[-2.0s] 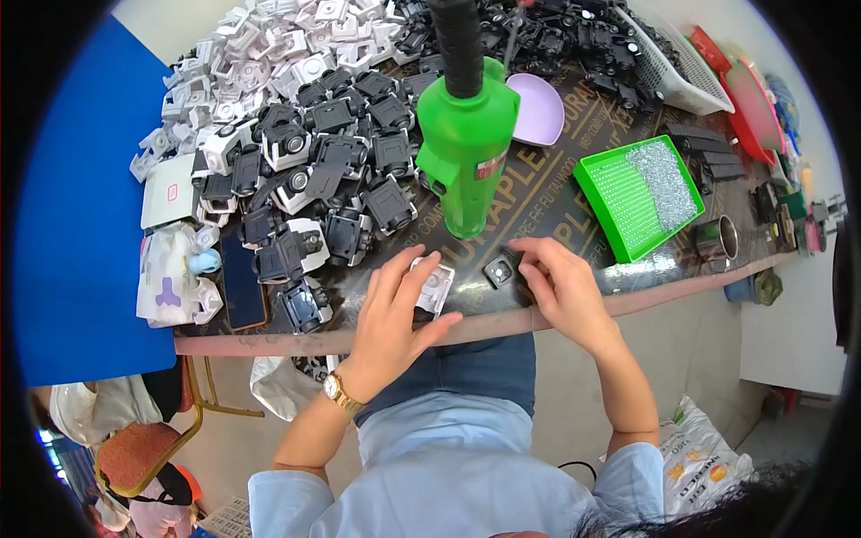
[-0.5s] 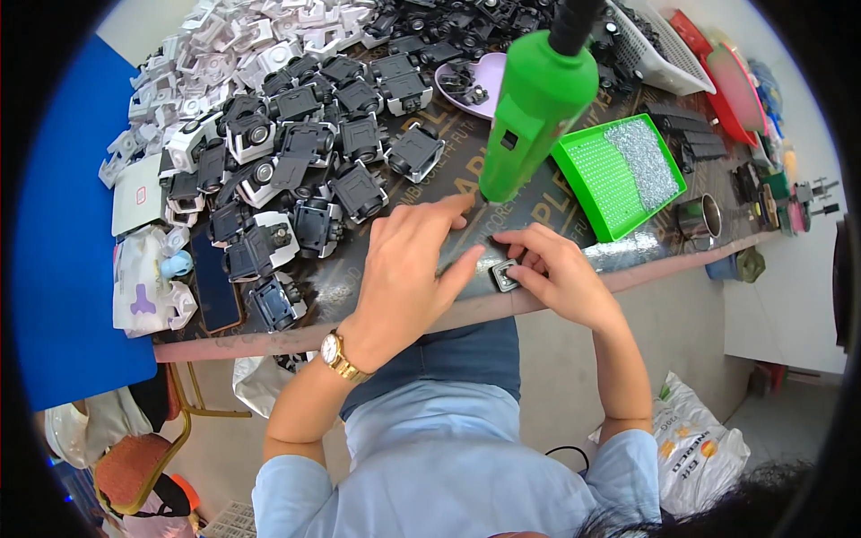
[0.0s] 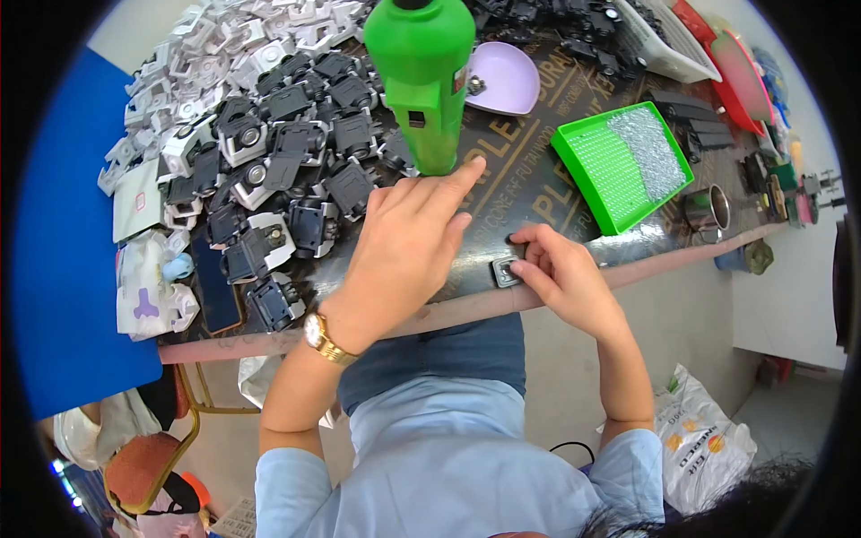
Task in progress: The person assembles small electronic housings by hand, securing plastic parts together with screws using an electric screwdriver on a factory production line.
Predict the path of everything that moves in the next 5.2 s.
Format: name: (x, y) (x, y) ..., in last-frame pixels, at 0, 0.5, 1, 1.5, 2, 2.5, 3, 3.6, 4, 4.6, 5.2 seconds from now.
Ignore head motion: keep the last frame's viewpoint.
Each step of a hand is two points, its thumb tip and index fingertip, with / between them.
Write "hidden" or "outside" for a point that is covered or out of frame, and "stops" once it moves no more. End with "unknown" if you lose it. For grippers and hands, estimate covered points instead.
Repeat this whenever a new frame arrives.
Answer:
white plastic housing: hidden (410, 273) (410, 272) (414, 270) (420, 277) (440, 267) (443, 273) (441, 273) (440, 275) (444, 273) (444, 265)
small black square insert: (506, 272) (433, 257) hidden hidden hidden hidden hidden hidden hidden hidden hidden
small black clip piece: hidden hidden hidden hidden hidden (512, 264) (465, 261) (461, 261) hidden hidden (463, 253)
left hand: (455, 220)/(480, 160) (413, 317)/(427, 193) (404, 293)/(439, 188) (400, 292)/(440, 195) (387, 273)/(453, 214) (444, 300)/(426, 234) (437, 309)/(432, 223) (438, 308)/(430, 224) (434, 310)/(426, 236) (442, 304)/(428, 244) (443, 302)/(415, 222)
right hand: (523, 267)/(516, 247) (449, 250)/(443, 238) (452, 275)/(441, 266) (461, 270)/(451, 261) (484, 93)/(481, 78) (522, 273)/(509, 253) (475, 257)/(471, 254) (463, 260)/(466, 260) (486, 253)/(499, 244) (581, 52)/(583, 46) (529, 263)/(529, 235)

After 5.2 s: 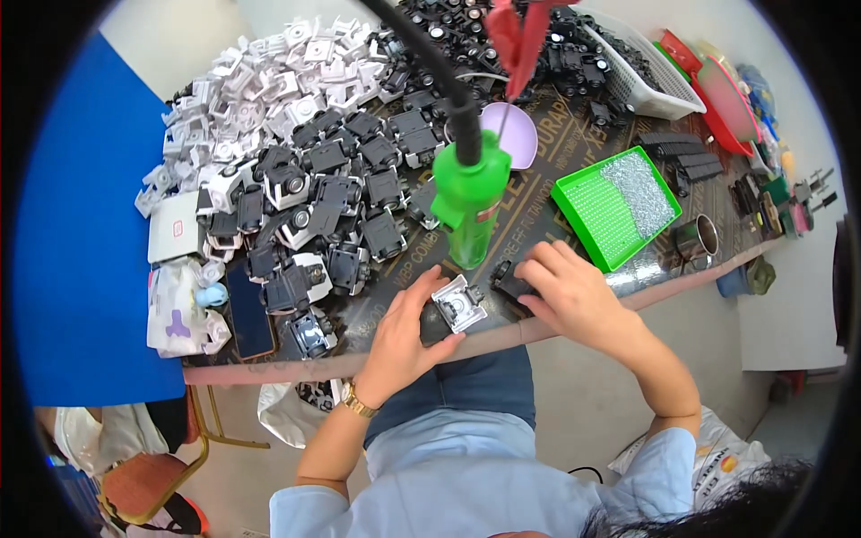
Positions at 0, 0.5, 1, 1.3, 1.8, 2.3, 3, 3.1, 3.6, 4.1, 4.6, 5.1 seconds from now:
white plastic housing: (459, 304) (498, 297) (507, 297) (508, 297) (509, 298) (509, 297) (508, 296) (508, 295) (504, 298) stops
black wheeled chassis: (513, 284) (537, 286) (532, 280) (527, 282) (527, 285) (529, 283) (529, 280) (527, 280) (525, 276) (536, 285) (525, 285) (523, 290)
left hand: (457, 337)/(433, 267) (490, 331)/(483, 273) (500, 330)/(499, 266) (500, 331)/(500, 268) (499, 332)/(501, 270) (499, 329)/(500, 268) (503, 328)/(501, 267) (506, 328)/(499, 268) (509, 331)/(493, 276) (506, 330)/(496, 276) (502, 330)/(485, 278) (504, 329)/(486, 278)
right hand: (532, 300)/(530, 275) (542, 309)/(551, 284) (542, 290)/(550, 280) (537, 287)/(535, 278) (529, 293)/(533, 287) (531, 288)/(541, 291) (538, 277)/(538, 273) (540, 280)/(538, 273) (528, 290)/(534, 289) (539, 275)/(537, 264) (519, 279)/(533, 275) (521, 293)/(529, 288)

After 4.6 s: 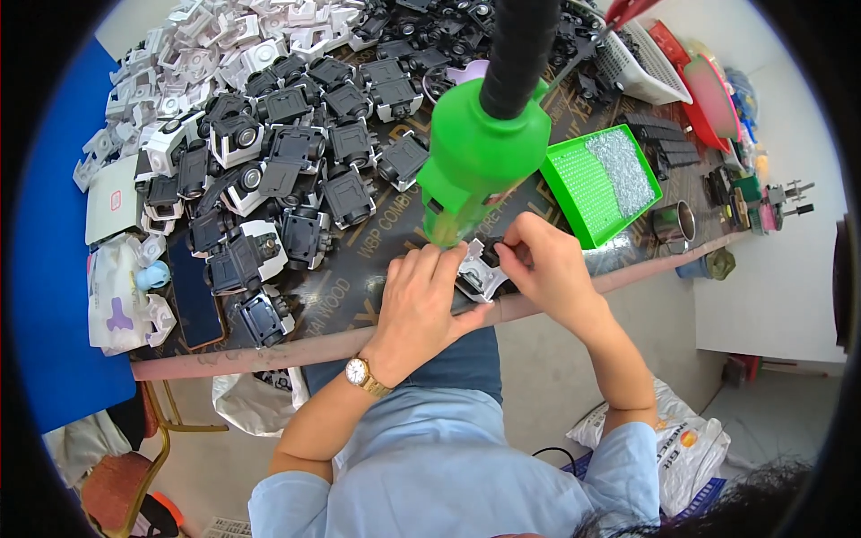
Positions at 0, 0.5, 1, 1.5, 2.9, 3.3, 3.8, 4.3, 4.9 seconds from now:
green electric screwdriver: (480, 155) (480, 155) (480, 155) (480, 155) (480, 155) (480, 155) (480, 155) (447, 111) (722, 225)
white plastic housing: (480, 272) (480, 272) (471, 266) (470, 275) (461, 276) (443, 258) (445, 258) (418, 249) (405, 244)
black wheeled chassis: (507, 258) (506, 263) (535, 262) (493, 268) (466, 266) (445, 245) (443, 250) (419, 245) (406, 240)
left hand: (479, 305)/(463, 248) (480, 305)/(463, 248) (460, 309)/(439, 254) (465, 305)/(449, 238) (470, 302)/(460, 246) (456, 289)/(450, 249) (454, 300)/(445, 254) (420, 288)/(422, 269) (578, 241)/(581, 232)
right hand: (500, 251)/(516, 248) (503, 267)/(512, 262) (561, 265)/(532, 237) (514, 308)/(508, 266) (491, 252)/(484, 244) (471, 240)/(466, 235) (469, 245)/(460, 233) (399, 160)/(445, 87) (666, 212)/(686, 206)

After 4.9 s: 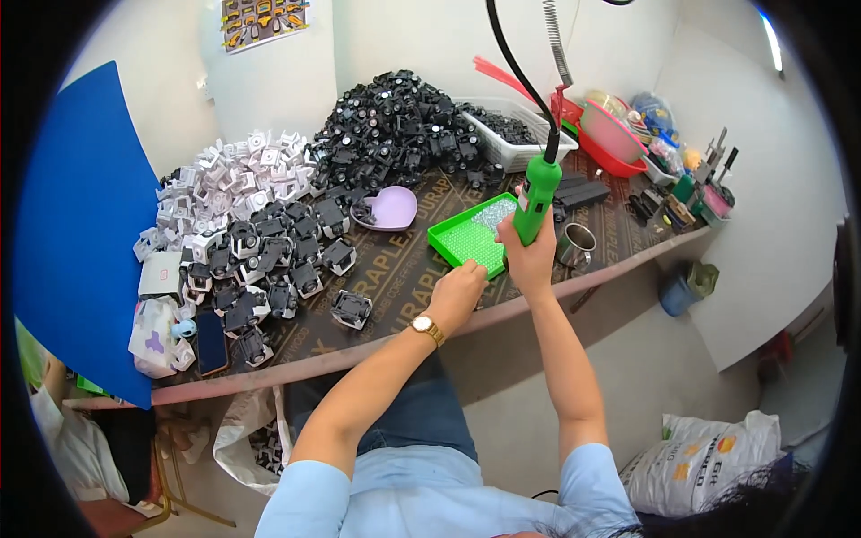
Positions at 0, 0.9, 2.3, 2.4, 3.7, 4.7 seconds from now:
green electric screwdriver: (535, 199) (356, 176) (330, 212) (327, 212) (349, 188) (336, 217)
green screw tray: (480, 237) (415, 277) stops
left hand: (480, 284)/(479, 277) (357, 329)/(343, 302) (351, 338)/(337, 312) (351, 338)/(337, 311) (345, 339)/(335, 313) (354, 338)/(339, 315)
right hand: (495, 219)/(517, 208) (331, 203)/(346, 188) (296, 244)/(305, 207) (294, 244)/(302, 210) (325, 208)/(334, 190) (303, 253)/(311, 219)

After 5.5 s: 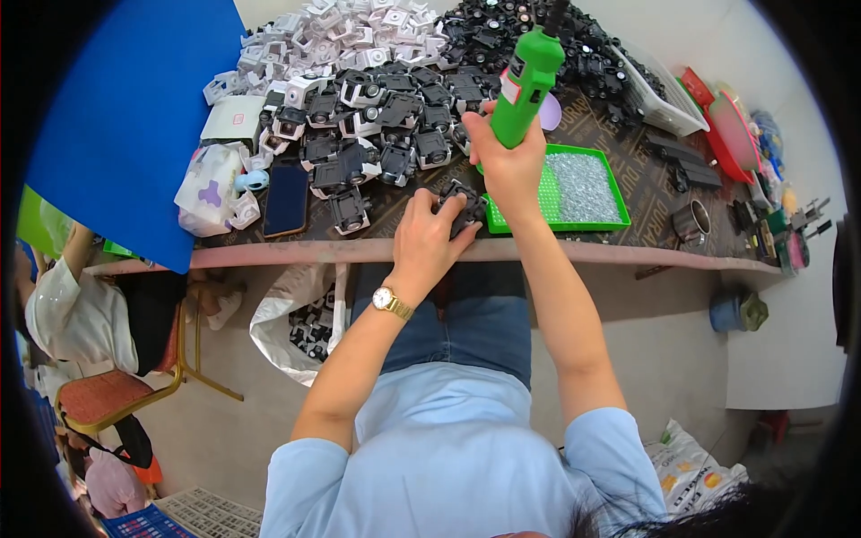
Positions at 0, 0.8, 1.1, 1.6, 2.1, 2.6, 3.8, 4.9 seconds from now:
green electric screwdriver: (521, 97) (526, 73) (526, 74) (554, 68) (471, 86) (443, 86) (514, 79) (516, 102)
right hand: (460, 118)/(481, 102) (482, 84)/(498, 66) (480, 86)/(498, 71) (488, 75)/(509, 58) (416, 124)/(433, 92) (399, 125)/(425, 100) (471, 92)/(490, 81) (440, 144)/(463, 101)

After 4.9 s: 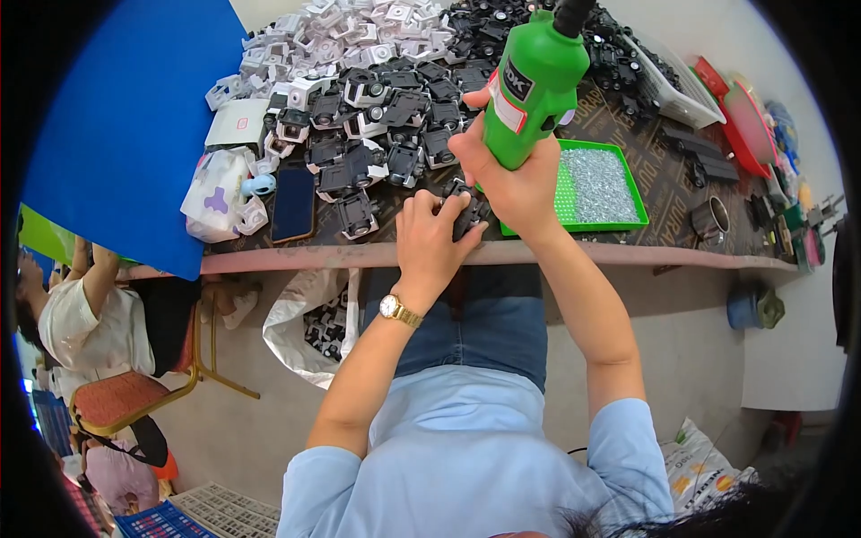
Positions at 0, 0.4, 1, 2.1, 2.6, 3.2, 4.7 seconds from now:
green electric screwdriver: (525, 97) (510, 93) (522, 107) (615, 119) (600, 106) (546, 77) (594, 99)
white plastic housing: (465, 211) (465, 211) (465, 209) (468, 222) (468, 229) hidden hidden
black wheeled chassis: (465, 210) (465, 210) (465, 208) (468, 221) (468, 230) hidden hidden
black and white assembled housing: (367, 164) (367, 164) (367, 164) (367, 164) (367, 164) (367, 164) (448, 211)
left hand: (476, 230)/(464, 201) (477, 229)/(465, 201) (479, 226)/(461, 210) (468, 241)/(459, 220) (470, 235)/(465, 197) (327, 323)/(315, 316) (465, 230)/(442, 194)
right hand: (445, 144)/(469, 97) (444, 139)/(456, 101) (447, 145)/(479, 121) (555, 120)/(575, 97) (533, 110)/(558, 83) (498, 87)/(520, 72) (515, 111)/(545, 80)

